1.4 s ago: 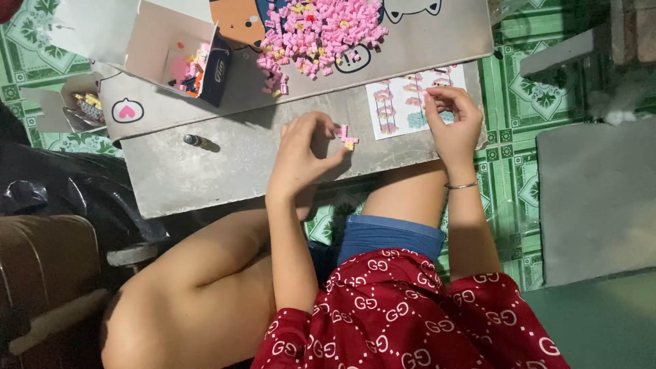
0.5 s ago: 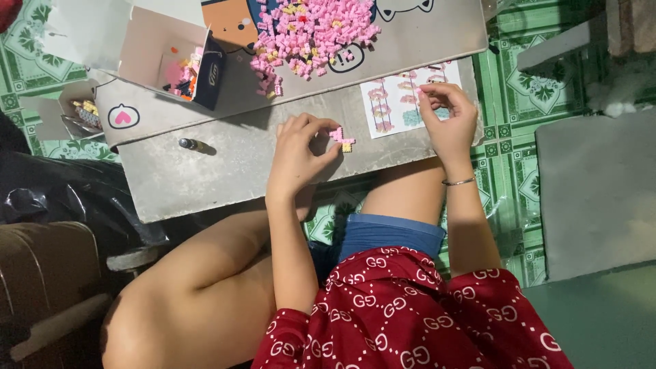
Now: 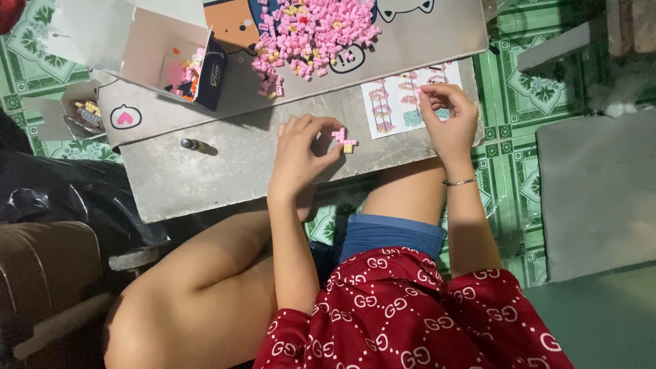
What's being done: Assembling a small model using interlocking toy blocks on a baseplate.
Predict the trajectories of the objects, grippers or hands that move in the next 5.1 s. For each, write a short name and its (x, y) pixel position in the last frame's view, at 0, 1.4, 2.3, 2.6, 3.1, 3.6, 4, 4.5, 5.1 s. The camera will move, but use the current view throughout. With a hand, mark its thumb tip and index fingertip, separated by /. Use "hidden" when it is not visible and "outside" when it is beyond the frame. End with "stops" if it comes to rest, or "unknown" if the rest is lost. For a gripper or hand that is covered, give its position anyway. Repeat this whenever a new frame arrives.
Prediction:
small pink brick: (419, 90) (420, 90) (416, 92) (415, 91) (399, 106) (357, 127) (350, 131) stops
left hand: (343, 147)/(339, 126) (342, 145)/(341, 124) (346, 157)/(345, 120) (350, 152)/(343, 119) stops
right hand: (421, 96)/(422, 89) (421, 96)/(422, 90) (416, 97)/(417, 91) (416, 98)/(417, 91) (401, 110)/(398, 108) (362, 130)/(359, 125) (354, 133)/(352, 131) stops

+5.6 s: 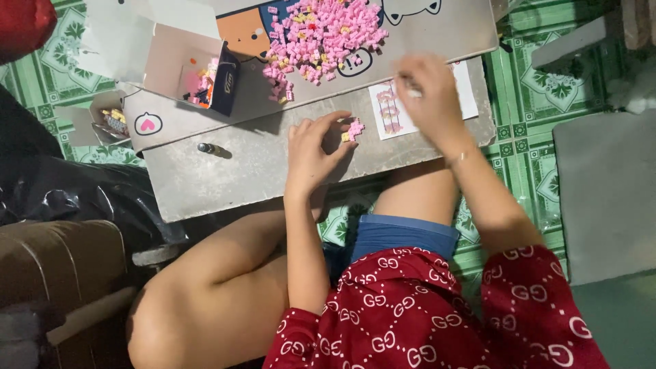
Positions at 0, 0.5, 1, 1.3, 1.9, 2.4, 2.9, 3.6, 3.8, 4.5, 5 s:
small pink brick: hidden hidden (371, 38) (380, 36) (375, 120) (428, 98) (424, 99) (423, 103) (411, 119) stops
left hand: (356, 142)/(351, 116) (357, 142)/(353, 118) (355, 143)/(352, 121) (355, 142)/(352, 121) (357, 147)/(350, 116) (359, 151)/(350, 118) (350, 152)/(349, 131) (352, 148)/(348, 133) (352, 151)/(347, 122) (353, 148)/(352, 130) (354, 148)/(353, 129)
right hand: (396, 77)/(394, 73) (361, 51)/(372, 43) (366, 38)/(377, 42) (382, 34)/(384, 37) (375, 124)/(374, 115) (427, 101)/(428, 95) (422, 101)/(424, 97) (422, 107)/(423, 101) (409, 122)/(407, 116) stops

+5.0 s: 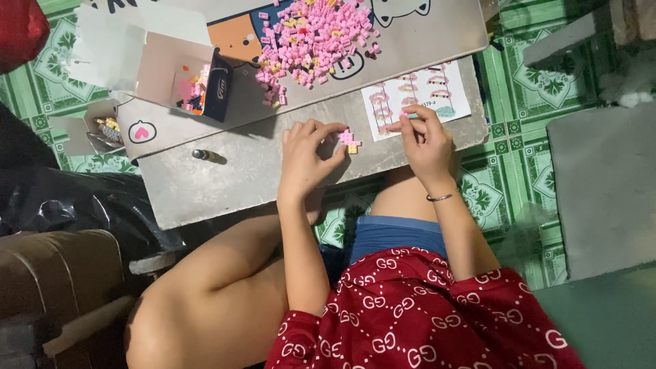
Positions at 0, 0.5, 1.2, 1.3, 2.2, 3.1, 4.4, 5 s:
small pink brick: (404, 115) (406, 114) (407, 111) (407, 110) (364, 130) (416, 118) (354, 138) (353, 137)
left hand: (347, 148)/(346, 130) (346, 147)/(345, 130) (356, 157)/(346, 131) (355, 157)/(346, 130) (349, 158)/(348, 129) (360, 157)/(339, 138) (348, 145)/(343, 118) (349, 144)/(344, 120)
right hand: (402, 118)/(402, 112) (406, 119)/(407, 112) (407, 112)/(409, 105) (408, 112)/(410, 105) (368, 134)/(366, 130) (417, 122)/(419, 117) (359, 140)/(356, 140) (358, 140)/(356, 141)

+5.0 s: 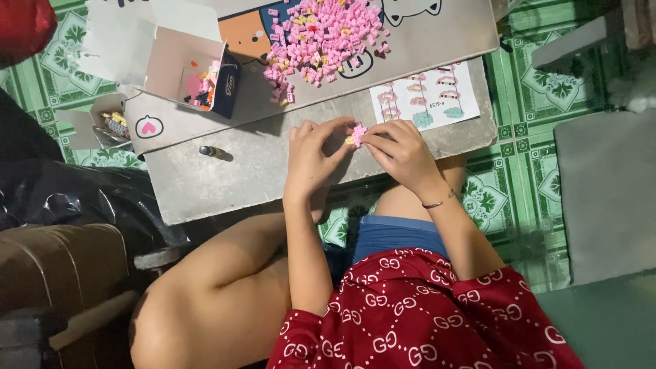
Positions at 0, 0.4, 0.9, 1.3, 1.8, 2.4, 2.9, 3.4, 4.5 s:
small pink brick: hidden hidden hidden hidden (345, 54) (367, 127) (364, 139) (362, 140) hidden
right hand: (366, 142)/(364, 142) (365, 143)/(362, 140) (374, 140)/(366, 132) (350, 68)/(356, 57) (349, 60)/(341, 48) (372, 127)/(367, 125) (371, 142)/(364, 144) (368, 144)/(363, 145) (430, 114)/(417, 121)

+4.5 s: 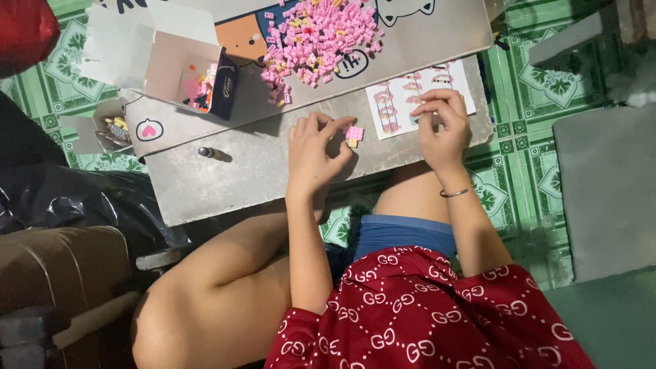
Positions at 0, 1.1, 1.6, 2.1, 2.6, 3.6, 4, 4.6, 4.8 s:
right hand: (427, 111)/(414, 117) (415, 118)/(402, 131) (418, 118)/(403, 129) (413, 122)/(399, 134) (414, 121)/(399, 134) (408, 125)/(392, 134) (411, 122)/(394, 131) (423, 114)/(404, 126) (425, 114)/(406, 124)

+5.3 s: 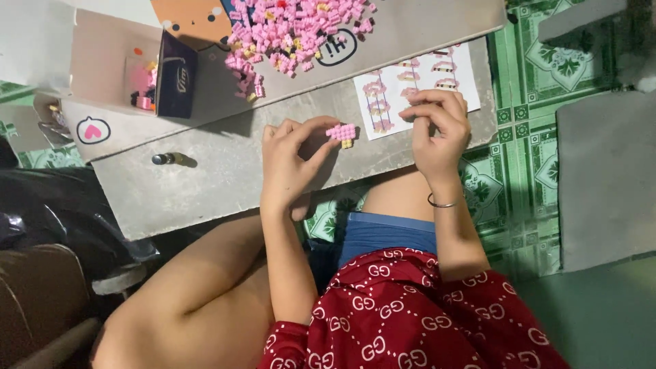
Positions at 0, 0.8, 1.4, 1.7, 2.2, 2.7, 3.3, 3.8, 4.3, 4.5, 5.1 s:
right hand: (425, 110)/(400, 119) (354, 173)/(355, 171) (364, 335)/(342, 336) (379, 337)/(369, 340) (379, 332)/(377, 339) (375, 337)/(369, 341) (381, 159)/(378, 150) (343, 145)/(356, 143) (405, 113)/(396, 115) (456, 90)/(437, 92) (447, 100)/(429, 101)

